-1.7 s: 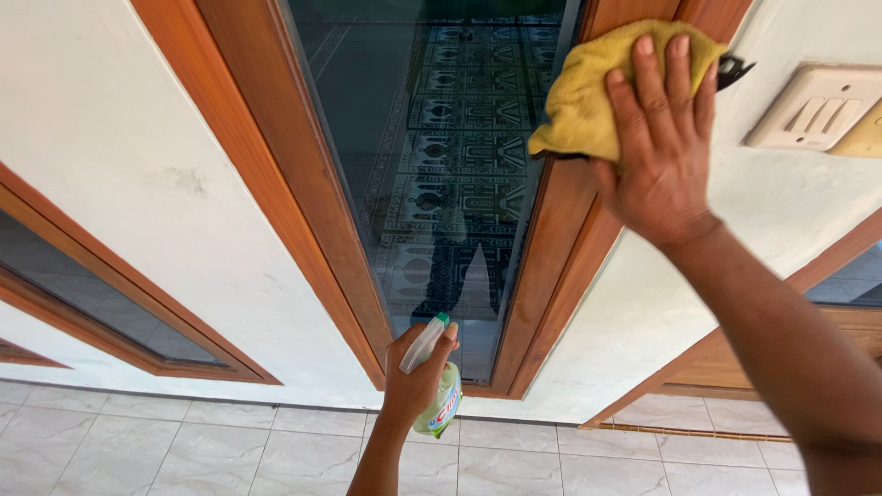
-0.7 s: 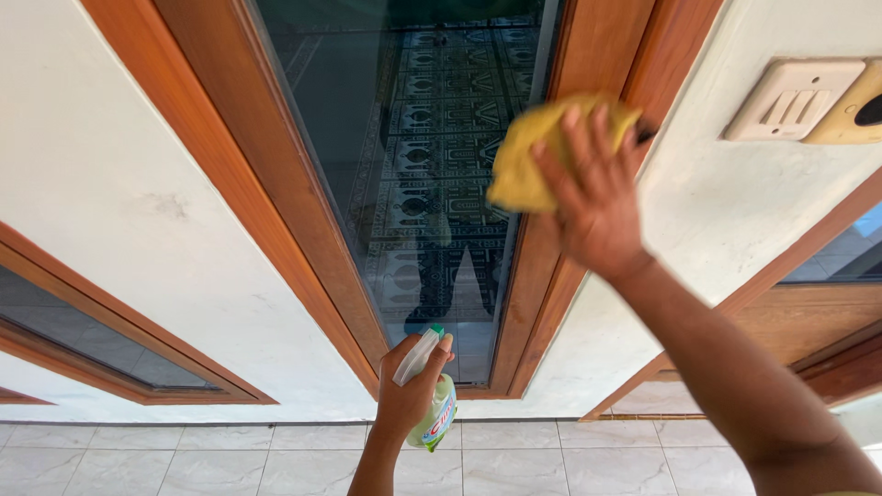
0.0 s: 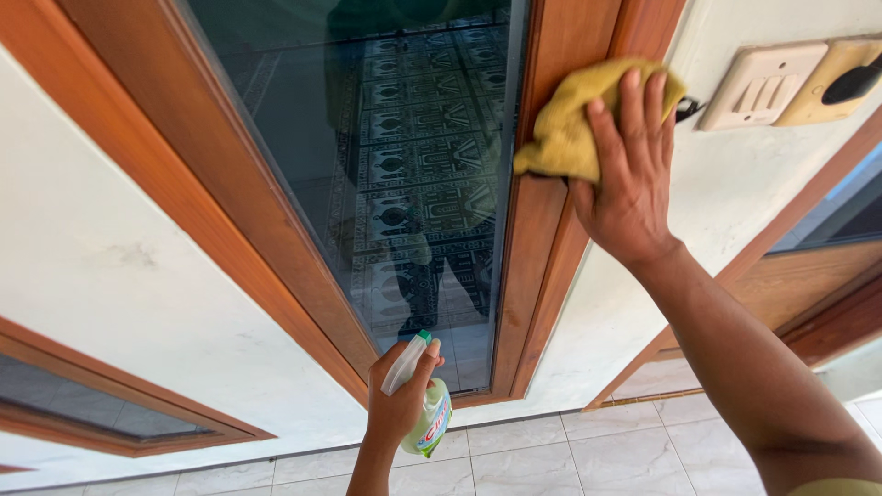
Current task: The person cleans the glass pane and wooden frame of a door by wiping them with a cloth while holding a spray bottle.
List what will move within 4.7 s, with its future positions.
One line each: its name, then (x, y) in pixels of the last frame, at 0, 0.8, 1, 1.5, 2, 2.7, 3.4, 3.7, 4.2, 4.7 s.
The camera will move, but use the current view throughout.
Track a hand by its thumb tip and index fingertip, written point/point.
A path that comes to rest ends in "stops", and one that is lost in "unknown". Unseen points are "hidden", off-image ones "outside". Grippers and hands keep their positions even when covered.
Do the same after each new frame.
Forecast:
yellow cleaning cloth: (595, 118) (566, 218) (593, 150) (544, 330) (515, 230) (536, 185) (514, 280) (538, 52) (518, 267) (558, 56)
Cling spray bottle: (425, 402) (358, 386) (347, 391) (366, 408) (415, 411) (446, 420) (409, 439) (399, 420) (377, 421) (327, 403)
left hand: (437, 345)/(440, 359) (380, 341)/(383, 356) (368, 344)/(371, 359) (389, 360)/(390, 375) (428, 358)/(431, 367) (451, 364)/(454, 376) (412, 376)/(417, 388) (408, 362)/(414, 376) (394, 361)/(398, 376) (342, 341)/(353, 352)
right hand: (568, 171)/(590, 117) (543, 235)/(598, 219) (556, 167)/(616, 154) (552, 313)/(546, 306) (509, 258)/(508, 227) (530, 226)/(516, 199) (539, 289)/(510, 287) (537, 113)/(528, 60) (513, 300)/(503, 263) (558, 100)/(557, 52)

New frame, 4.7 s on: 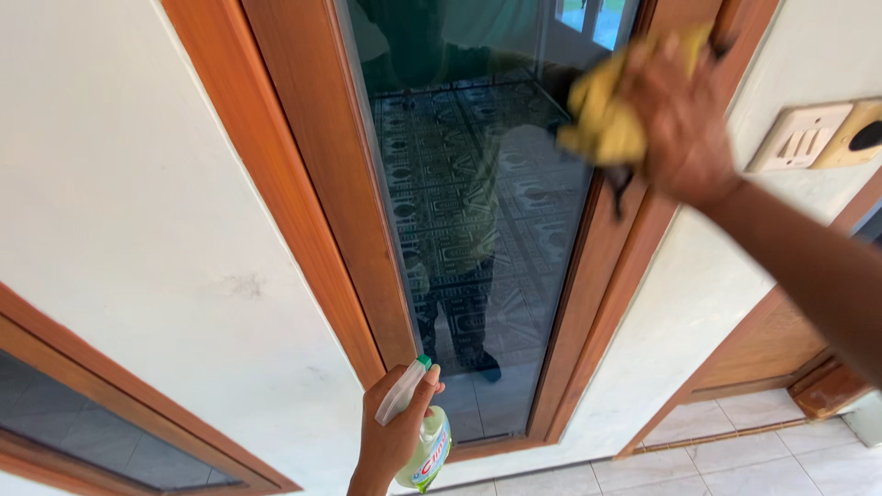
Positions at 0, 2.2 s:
yellow cleaning cloth: (627, 102) (549, 12)
Cling spray bottle: (422, 433) (423, 182)
left hand: (435, 369)/(439, 381) (457, 12)/(444, 60)
right hand: (625, 140)/(628, 99) (566, 104)/outside

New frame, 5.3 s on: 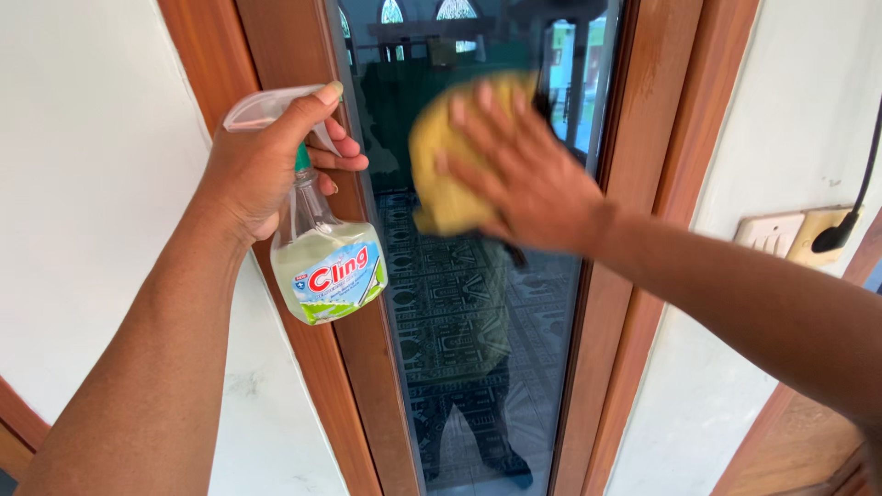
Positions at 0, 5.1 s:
Cling spray bottle: (320, 237) (299, 231)
left hand: (334, 94)/(339, 138) (307, 100)/(311, 133)

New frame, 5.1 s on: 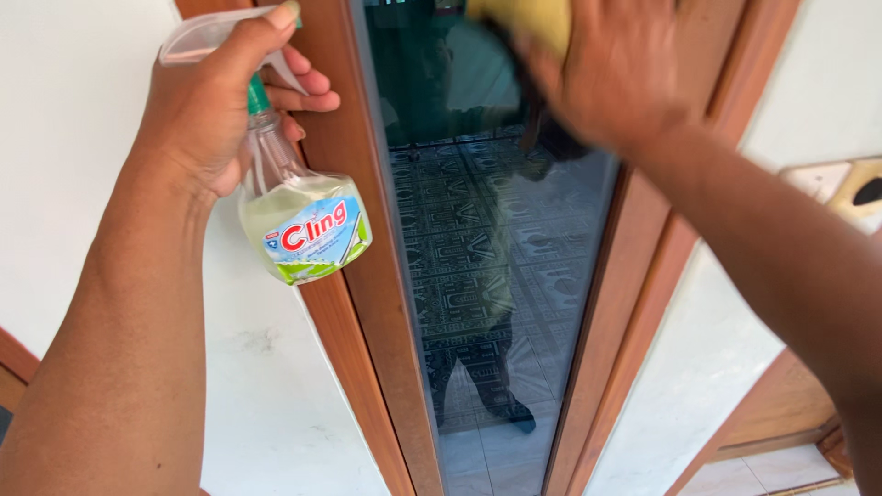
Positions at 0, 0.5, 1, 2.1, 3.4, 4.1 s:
yellow cleaning cloth: hidden (552, 14) (559, 85) (663, 2) (666, 9) (612, 272)
Cling spray bottle: (292, 186) (342, 266) (340, 272) (419, 341) (389, 350) (398, 354)
left hand: (292, 28)/(300, 72) (350, 150)/(360, 162) (354, 160)/(363, 181) (418, 273)/(424, 284) (390, 290)/(399, 301) (396, 291)/(406, 304)

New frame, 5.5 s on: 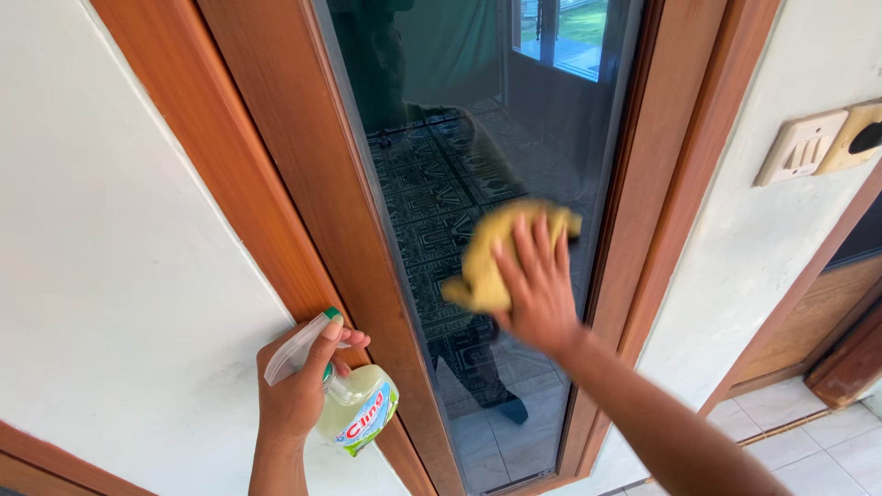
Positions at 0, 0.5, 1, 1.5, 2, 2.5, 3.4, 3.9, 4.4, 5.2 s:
yellow cleaning cloth: (510, 252) (562, 124) (460, 341) (463, 356) (466, 371) (397, 287) (392, 405) (400, 263) (457, 382) (469, 354)
Cling spray bottle: (350, 393) (350, 396) (341, 403) (337, 405) (349, 444) (347, 480) outside outside outside outside
left hand: (335, 320)/(350, 330) (337, 324)/(354, 335) (328, 328)/(346, 337) (329, 325)/(345, 334) (345, 371)/(359, 375) (340, 409)/(355, 414) (327, 454)/(345, 459) (337, 457)/(351, 461) (350, 458)/(362, 464) (355, 457)/(363, 471)
right hand: (485, 291)/(500, 243) (522, 178)/(562, 108) (481, 353)/(432, 337) unknown

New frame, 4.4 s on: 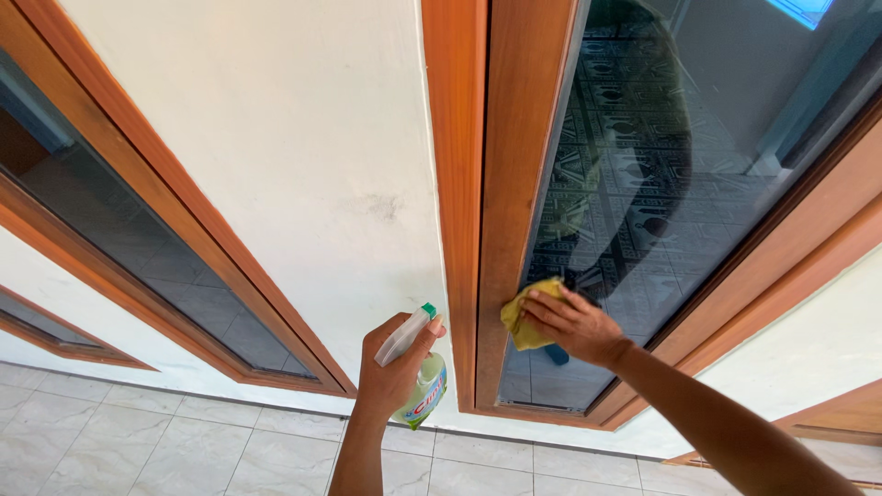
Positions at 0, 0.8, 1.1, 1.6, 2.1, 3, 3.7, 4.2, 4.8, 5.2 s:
yellow cleaning cloth: (533, 313) (561, 290) (718, 17) (584, 196) outside hidden (829, 252) (715, 292) (851, 176) (689, 337)
Cling spray bottle: (418, 375) (420, 376) (448, 383) (445, 388) (457, 378) (494, 359) (510, 364) (520, 367) (561, 381) (596, 422)
left hand: (438, 323)/(442, 334) (443, 323)/(441, 340) (477, 336)/(464, 347) (472, 353)/(465, 345) (480, 322)/(468, 352) (518, 310)/(501, 338) (541, 320)/(526, 341) (550, 325)/(535, 346) (588, 334)/(570, 359) (612, 369)/(598, 393)
right hand: (553, 328)/(520, 311) (587, 300)/(544, 283) (700, 74)/outside (580, 237)/(566, 183) (683, 80)/outside unknown

